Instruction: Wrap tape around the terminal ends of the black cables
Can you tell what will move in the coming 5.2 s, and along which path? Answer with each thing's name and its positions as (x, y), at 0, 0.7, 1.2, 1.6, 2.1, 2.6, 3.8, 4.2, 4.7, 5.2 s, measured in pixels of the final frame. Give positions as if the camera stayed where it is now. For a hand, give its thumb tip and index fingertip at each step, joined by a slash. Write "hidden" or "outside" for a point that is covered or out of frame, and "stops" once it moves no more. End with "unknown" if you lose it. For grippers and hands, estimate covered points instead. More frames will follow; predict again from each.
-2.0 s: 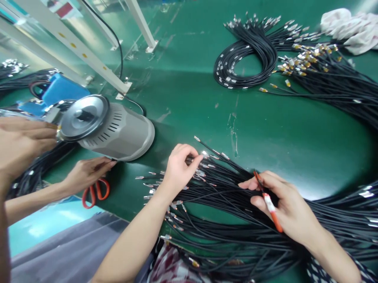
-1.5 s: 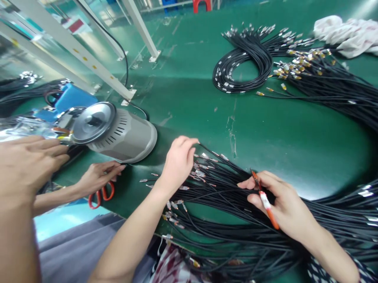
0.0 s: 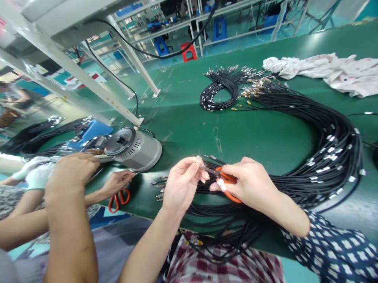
orange-handled scissors with white label: (224, 182) (225, 181) (231, 174) (259, 165) (256, 164) (252, 171) (231, 177) stops
black cable with metal terminal: hidden hidden hidden hidden (222, 164) (221, 163) (214, 168) stops
left hand: (200, 163)/(201, 163) (198, 161)/(198, 163) (194, 159)/(193, 161) (193, 157)/(196, 151) (204, 151)/(203, 151) (204, 153)/(205, 154) (206, 160)/(207, 164) (205, 160)/(207, 163) stops
right hand: (210, 183)/(230, 185) (210, 181)/(230, 183) (216, 171)/(234, 179) (245, 160)/(248, 172) (244, 160)/(249, 172) (238, 169)/(243, 174) (218, 178)/(233, 180) (217, 180)/(233, 181) (217, 181)/(233, 182) (218, 182)/(235, 184)

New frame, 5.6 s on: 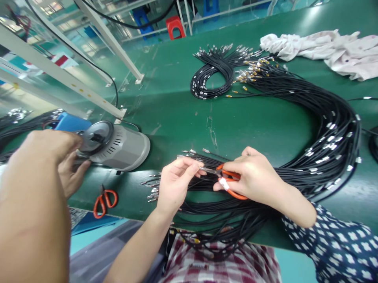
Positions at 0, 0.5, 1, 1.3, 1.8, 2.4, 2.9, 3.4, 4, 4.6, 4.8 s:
orange-handled scissors with white label: (227, 178) (253, 150) (237, 171) (236, 169) (238, 159) (232, 170) (232, 172) (231, 173) (233, 170) (225, 178) (224, 180)
black cable with metal terminal: (209, 171) (224, 155) (217, 154) (216, 151) hidden hidden hidden hidden hidden hidden hidden
black cable with metal terminal: hidden hidden hidden hidden hidden hidden (208, 161) (212, 163) (211, 166) (207, 169) (207, 170)
left hand: (200, 162)/(201, 165) (192, 153)/(193, 151) (186, 164)/(192, 163) (183, 160)/(189, 149) (181, 164)/(187, 160) (193, 157)/(202, 158) (195, 157)/(198, 159) (197, 159)/(202, 161) (199, 161)/(199, 162) (200, 163)/(197, 169) (200, 164)/(198, 170)
right hand: (213, 181)/(232, 181) (245, 142)/(232, 156) (226, 170)/(228, 175) (224, 168)/(230, 169) (227, 159)/(232, 159) (220, 170)/(224, 166) (220, 172)/(223, 168) (218, 174)/(220, 171) (219, 172)/(227, 172) (213, 182)/(230, 182) (213, 187)/(229, 182)

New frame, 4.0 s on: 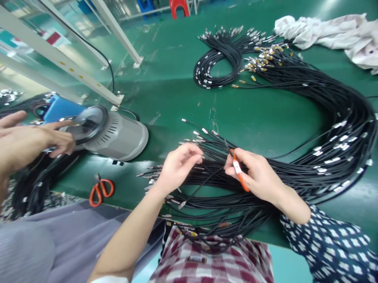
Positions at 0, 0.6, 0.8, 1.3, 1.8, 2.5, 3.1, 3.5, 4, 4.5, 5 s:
orange-handled scissors with white label: (237, 167) (226, 175) (226, 176) (227, 177) (228, 179) (229, 178) (231, 182) (231, 182) (240, 171) (235, 169) (235, 161)
black cable with metal terminal: (213, 161) (208, 164) (208, 166) (210, 167) (209, 168) (209, 168) (211, 172) (212, 174) (215, 170) (214, 169) (218, 155)
left hand: (200, 155)/(200, 156) (201, 157)/(197, 164) (201, 159)/(199, 164) (202, 160)/(199, 164) (202, 161)/(199, 165) (202, 162)/(198, 166) (204, 164)/(200, 168) (205, 166)/(201, 170) (198, 167)/(197, 163) (199, 171)/(199, 169) (177, 159)/(181, 157)
right hand: (222, 168)/(229, 168) (215, 178)/(232, 178) (214, 183)/(231, 179) (213, 185)/(233, 182) (217, 182)/(235, 183) (217, 180)/(233, 180) (217, 190)/(241, 187) (217, 191)/(242, 186) (225, 173)/(236, 173) (224, 169)/(229, 167) (223, 159)/(227, 158)

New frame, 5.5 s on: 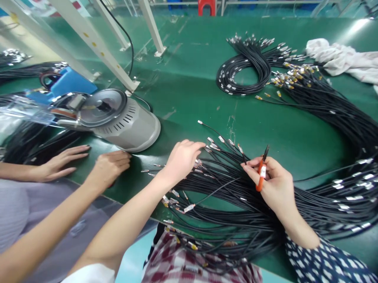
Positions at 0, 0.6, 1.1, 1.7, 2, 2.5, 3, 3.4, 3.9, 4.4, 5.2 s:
orange-handled scissors with white label: (262, 169) (262, 177) (245, 192) (250, 186) (249, 184) (248, 183) (207, 197) (208, 197) (209, 194) (208, 193) (207, 201)
black cable with metal terminal: hidden hidden hidden (200, 175) (194, 178) (192, 178) (180, 194) (178, 196) (177, 196) (177, 197) (176, 202)
left hand: (199, 150)/(204, 148) (193, 156)/(195, 159) (188, 166)/(193, 154) (176, 169)/(179, 172) (172, 168)/(178, 168) (169, 169)/(174, 171) (167, 188)/(172, 190) (166, 192)/(169, 192) (167, 195)/(167, 194) (165, 195)/(165, 196) (166, 197)/(164, 199)
right hand: (244, 167)/(250, 165) (245, 171)/(248, 168) (236, 190)/(238, 188) (234, 185)/(240, 184) (233, 185)/(240, 183) (234, 184)/(239, 183) (192, 206)/(212, 194) (196, 205)/(212, 193) (200, 192)/(213, 189) (199, 191)/(214, 189) (192, 204)/(210, 193)

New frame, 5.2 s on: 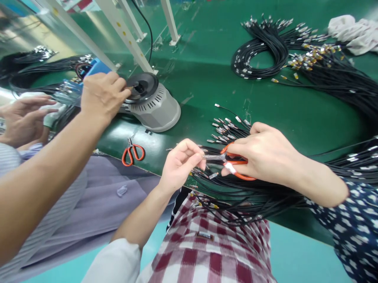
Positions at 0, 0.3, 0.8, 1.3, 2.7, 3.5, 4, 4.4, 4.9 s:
orange-handled scissors with white label: (232, 162) (232, 162) (257, 146) (244, 164) (240, 169) (257, 147) (245, 161) stops
black cable with metal terminal: hidden hidden hidden (216, 151) (220, 161) hidden hidden hidden hidden
left hand: (202, 153)/(199, 156) (202, 155)/(199, 158) (198, 131)/(197, 126) (202, 147)/(205, 149) (209, 155)/(211, 156) (202, 130)/(201, 123) (183, 148)/(187, 146) (191, 147)/(193, 148) (188, 140)/(190, 140)
right hand: (221, 162)/(234, 158) (221, 161)/(240, 162) (242, 143)/(249, 155) (231, 161)/(241, 165) (226, 177)/(243, 171) (242, 142)/(243, 154) (234, 159)/(240, 162) stops

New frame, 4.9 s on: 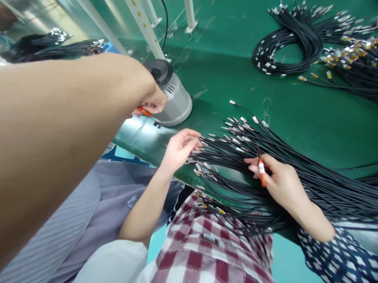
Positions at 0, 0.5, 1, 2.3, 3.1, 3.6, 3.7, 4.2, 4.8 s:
orange-handled scissors with white label: (261, 167) (261, 168) (262, 167) (244, 197) (284, 167) (295, 156) (286, 162) (266, 177) (261, 187)
black cable with metal terminal: hidden hidden (208, 147) (216, 181) (219, 190) hidden hidden hidden hidden
left hand: (199, 139)/(201, 139) (194, 154)/(199, 147) (192, 142)/(190, 138) (208, 166)/(204, 168) (198, 168)/(196, 166) (182, 160)/(185, 156) (183, 160)/(186, 155) (176, 156)/(180, 154) (192, 163)/(193, 165)
right hand: (249, 165)/(255, 170) (250, 165)/(252, 167) (251, 164)/(254, 168) (231, 196)/(253, 198) (265, 161)/(265, 171) (281, 151)/(282, 151) (270, 161)/(273, 158) (251, 175)/(255, 172) (248, 185)/(250, 181)

